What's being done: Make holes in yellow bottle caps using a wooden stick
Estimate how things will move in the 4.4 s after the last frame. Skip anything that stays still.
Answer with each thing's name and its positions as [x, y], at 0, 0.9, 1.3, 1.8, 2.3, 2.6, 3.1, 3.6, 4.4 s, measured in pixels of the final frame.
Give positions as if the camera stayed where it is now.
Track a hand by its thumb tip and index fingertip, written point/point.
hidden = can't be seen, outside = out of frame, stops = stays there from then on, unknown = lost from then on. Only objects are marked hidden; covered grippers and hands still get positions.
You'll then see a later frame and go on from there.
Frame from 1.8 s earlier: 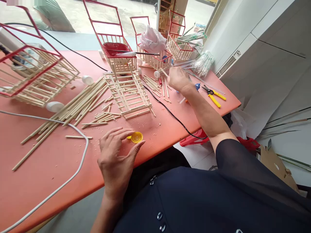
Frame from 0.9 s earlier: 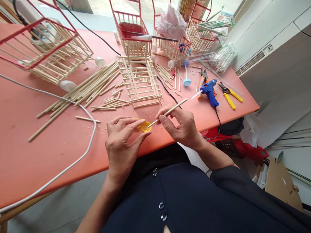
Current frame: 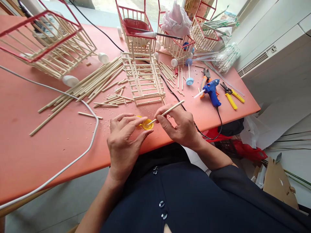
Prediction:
wooden stick: [166, 113] [163, 113] [162, 114] [160, 115] [154, 116] [152, 116] [151, 115] [150, 115] [154, 115]
right hand: [157, 117]/[156, 119] [154, 118]/[152, 120] [153, 120]/[152, 120] [153, 120]/[152, 120] [149, 120]/[151, 121] [148, 120]/[146, 120] [146, 118]/[148, 121] [146, 120]/[140, 116] [149, 119]/[149, 122]

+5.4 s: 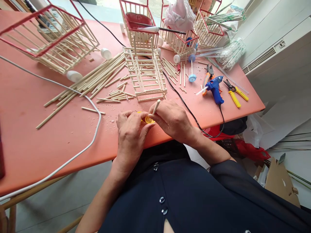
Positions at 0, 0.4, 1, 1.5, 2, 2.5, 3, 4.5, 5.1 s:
yellow bottle cap: [150, 119] [149, 119] [148, 119] [146, 118] [146, 119] [142, 117] [139, 117] stops
wooden stick: [155, 110] [155, 108] [155, 107] [154, 107] [153, 107] [152, 105] stops
left hand: [150, 121]/[150, 116] [151, 121]/[149, 117] [150, 121]/[148, 116] [149, 119]/[147, 115] [149, 119]/[145, 116] [146, 119]/[141, 114] [144, 118]/[136, 113] [141, 119]/[135, 111] [144, 120]/[136, 111]
right hand: [148, 116]/[150, 117] [147, 115]/[151, 117] [147, 114]/[150, 116] [146, 114]/[148, 115] [144, 113]/[147, 115] [142, 112]/[144, 113] [140, 111]/[141, 114] stops

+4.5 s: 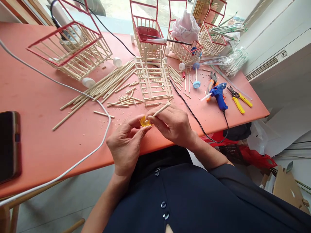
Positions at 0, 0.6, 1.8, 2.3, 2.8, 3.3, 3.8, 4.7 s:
yellow bottle cap: [146, 122] [146, 121] [148, 124] [148, 124] [148, 124] [149, 124] [147, 118] [137, 95]
wooden stick: [158, 112] [159, 110] [160, 112] [161, 113] [161, 112] [161, 112] [163, 102] [157, 85]
left hand: [149, 124]/[143, 116] [151, 124]/[144, 116] [152, 126]/[147, 116] [152, 125]/[147, 118] [152, 126]/[148, 117] [152, 126]/[148, 117] [150, 120]/[147, 111] [141, 98]/[139, 90]
right hand: [147, 118]/[150, 122] [148, 116]/[151, 121] [151, 118]/[152, 123] [152, 118]/[153, 124] [151, 119]/[152, 123] [152, 118]/[152, 122] [150, 110]/[151, 115] [143, 87]/[143, 93]

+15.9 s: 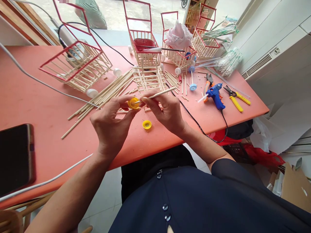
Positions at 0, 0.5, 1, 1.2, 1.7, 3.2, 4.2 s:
yellow bottle cap: [134, 103] [136, 99] [137, 98] [138, 96] [141, 92] [133, 101] [134, 102]
wooden stick: [155, 95] [159, 90] [158, 91] [160, 90] [166, 87] [151, 100] [150, 101]
left hand: [138, 105]/[135, 98] [144, 109]/[136, 90] [142, 107]/[136, 91] [136, 105]/[130, 90] [100, 89]/[98, 91] [132, 99]/[136, 101] [133, 99]/[136, 103]
right hand: [142, 99]/[139, 101] [147, 94]/[144, 95] [146, 94]/[144, 96] [148, 93]/[145, 94] [153, 89]/[149, 91] [141, 102]/[135, 101] [141, 103]/[136, 101]

